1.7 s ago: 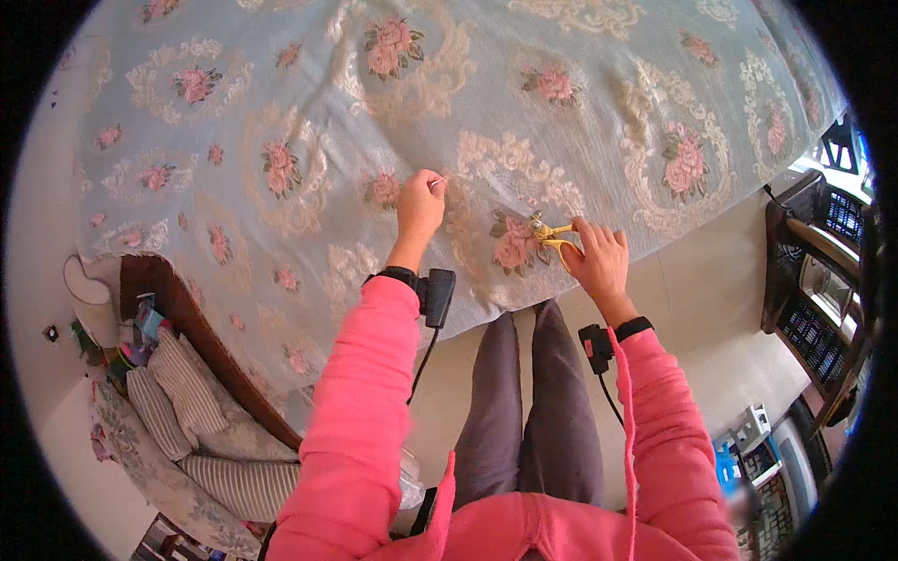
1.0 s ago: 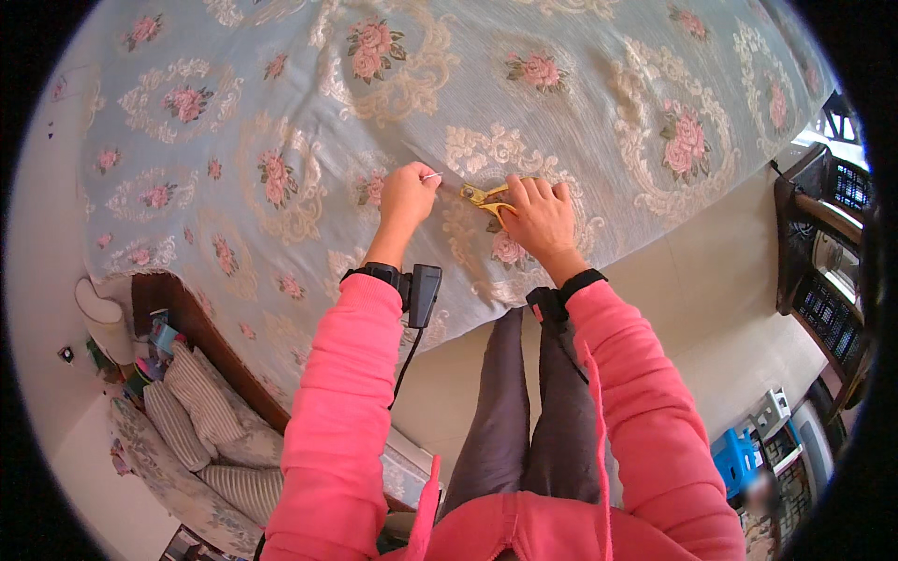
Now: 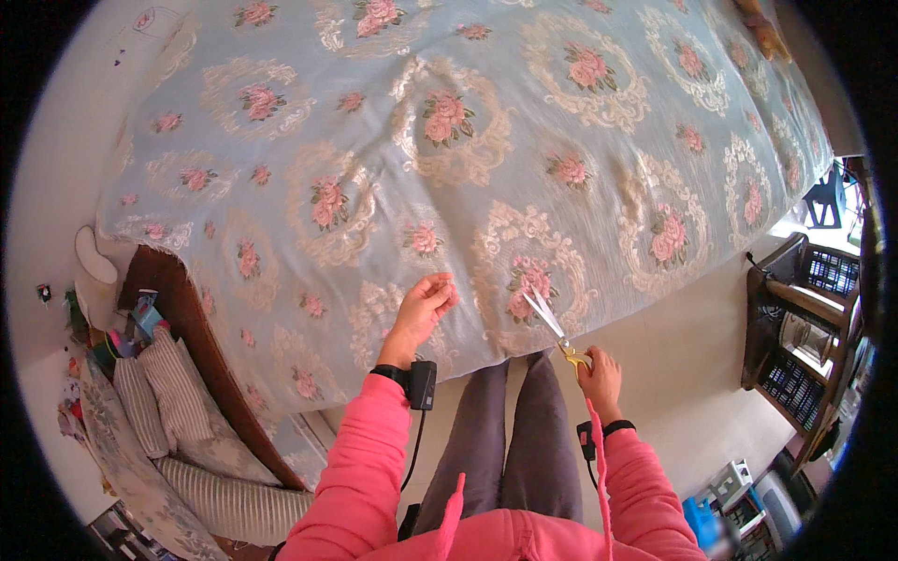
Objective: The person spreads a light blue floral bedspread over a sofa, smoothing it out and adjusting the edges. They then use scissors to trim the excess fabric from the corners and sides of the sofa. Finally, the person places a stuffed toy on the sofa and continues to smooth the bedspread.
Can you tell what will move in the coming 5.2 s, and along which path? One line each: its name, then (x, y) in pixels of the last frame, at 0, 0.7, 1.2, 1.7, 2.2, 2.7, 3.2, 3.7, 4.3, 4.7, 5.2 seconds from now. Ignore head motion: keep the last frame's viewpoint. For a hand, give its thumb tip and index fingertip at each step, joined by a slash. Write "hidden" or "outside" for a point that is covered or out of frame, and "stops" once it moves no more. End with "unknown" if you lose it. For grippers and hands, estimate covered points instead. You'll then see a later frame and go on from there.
gold-handled scissors: (558, 337) (562, 347) (565, 355) (561, 356) (549, 355) (559, 360) (641, 432) (671, 471) (739, 451) (793, 444) (811, 470)
small scrap of thread: hidden hidden hidden (426, 230) (405, 237) (456, 277) hidden hidden hidden (862, 317) hidden
left hand: (445, 288)/(447, 282) (428, 306)/(427, 304) (412, 267)/(414, 268) (430, 234)/(423, 233) (411, 237)/(408, 241) (458, 279)/(459, 282) (463, 304)/(464, 300) (722, 290)/(716, 284) (822, 302)/(817, 297) (864, 314)/(859, 312) unknown
right hand: (583, 366)/(591, 353) (578, 375)/(584, 367) (578, 383)/(585, 375) (574, 383)/(580, 375) (568, 380)/(573, 370) (580, 390)/(588, 379) (637, 464)/(647, 460) (661, 495)/(664, 494) (729, 476)/(730, 474) (784, 465)/(787, 462) (800, 490)/(804, 489)

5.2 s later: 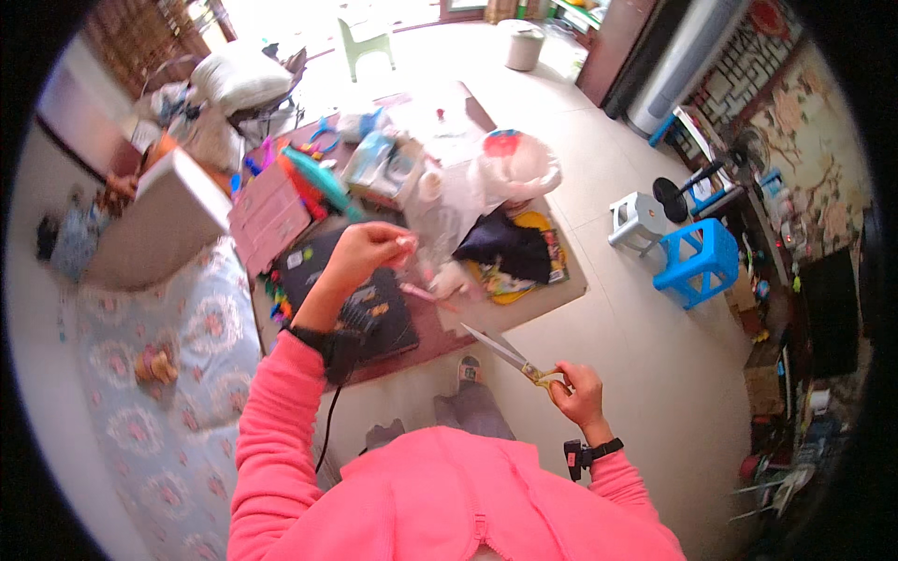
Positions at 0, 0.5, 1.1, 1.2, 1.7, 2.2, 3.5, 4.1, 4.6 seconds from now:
gold-handled scissors: (525, 367) (570, 331) (556, 306) (545, 307) (377, 279) (374, 270) hidden hidden hidden
left hand: (407, 240)/(410, 241) (518, 163)/(519, 139) (462, 147)/(473, 136) (418, 155)/(423, 146) (280, 461)/(275, 453) (327, 556)/(322, 551) outside outside outside
right hand: (560, 381)/(561, 369) (593, 352)/(599, 341) (587, 326)/(590, 313) (577, 321)/(579, 307) (413, 289)/(415, 280) (391, 274)/(395, 264) (250, 463)/(253, 458) (273, 482)/(277, 476) (271, 476)/(276, 472)

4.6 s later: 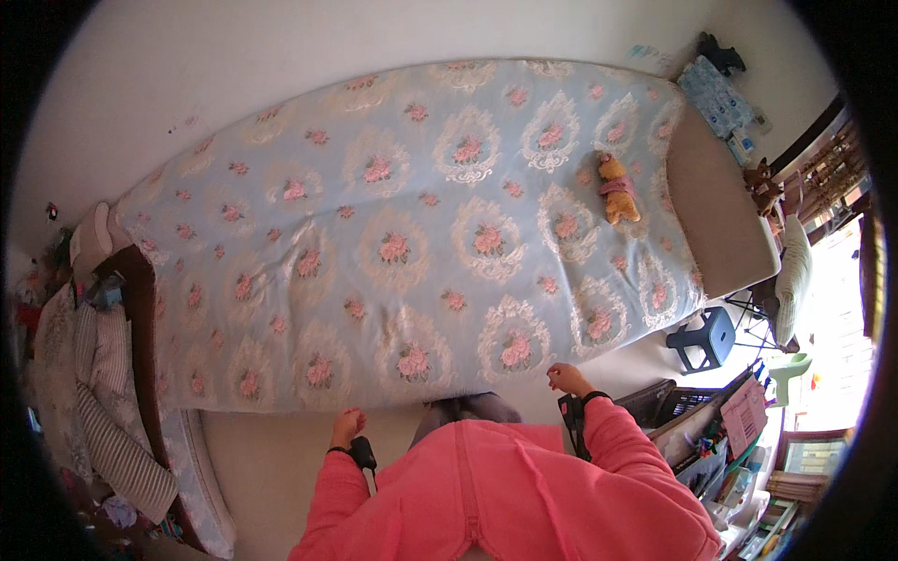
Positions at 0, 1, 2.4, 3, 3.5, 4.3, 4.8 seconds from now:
left hand: (357, 410)/(360, 407) (342, 430)/(343, 426) (229, 420)/(233, 417) (205, 405)/(208, 404) (202, 367)/(205, 371) (207, 395)/(211, 393) (276, 393)/(281, 392)
right hand: (550, 374)/(548, 376) (532, 365)/(531, 370) (414, 411)/(417, 412) (329, 395)/(336, 398) (331, 361)/(336, 365) (320, 432)/(325, 434) (439, 478)/(441, 478)

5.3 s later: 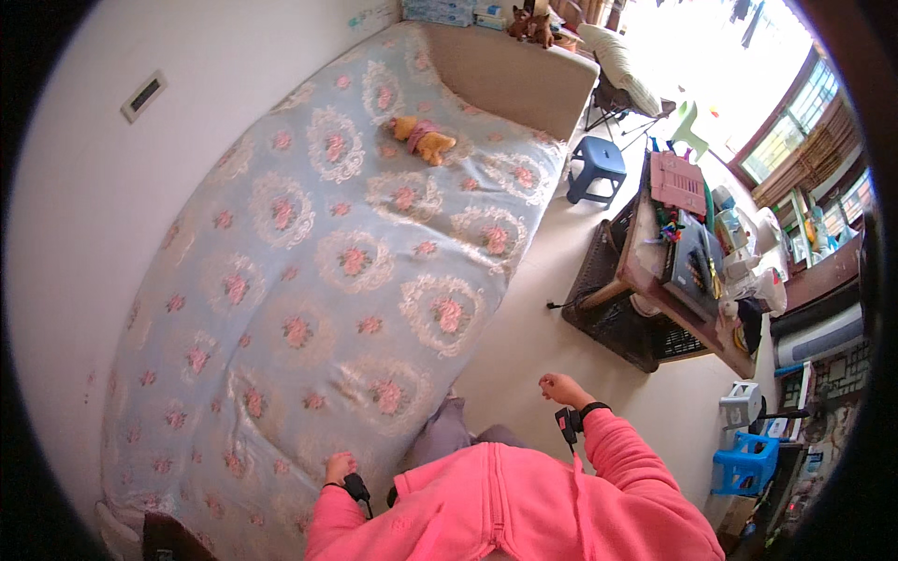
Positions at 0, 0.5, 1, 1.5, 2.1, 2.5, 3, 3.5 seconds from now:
left hand: (350, 454)/(352, 451) (414, 333)/(415, 331) (398, 376)/(400, 376) (431, 307)/(432, 309) (452, 342)/(450, 345) (454, 332)/(451, 336) (446, 266)/(448, 267) (442, 279)/(441, 281)
right hand: (544, 385)/(543, 387) (585, 303)/(583, 306) (565, 230)/(565, 236) (530, 187)/(532, 192) (498, 184)/(499, 188) (537, 194)/(540, 199) (514, 173)/(514, 178) (555, 204)/(555, 208)

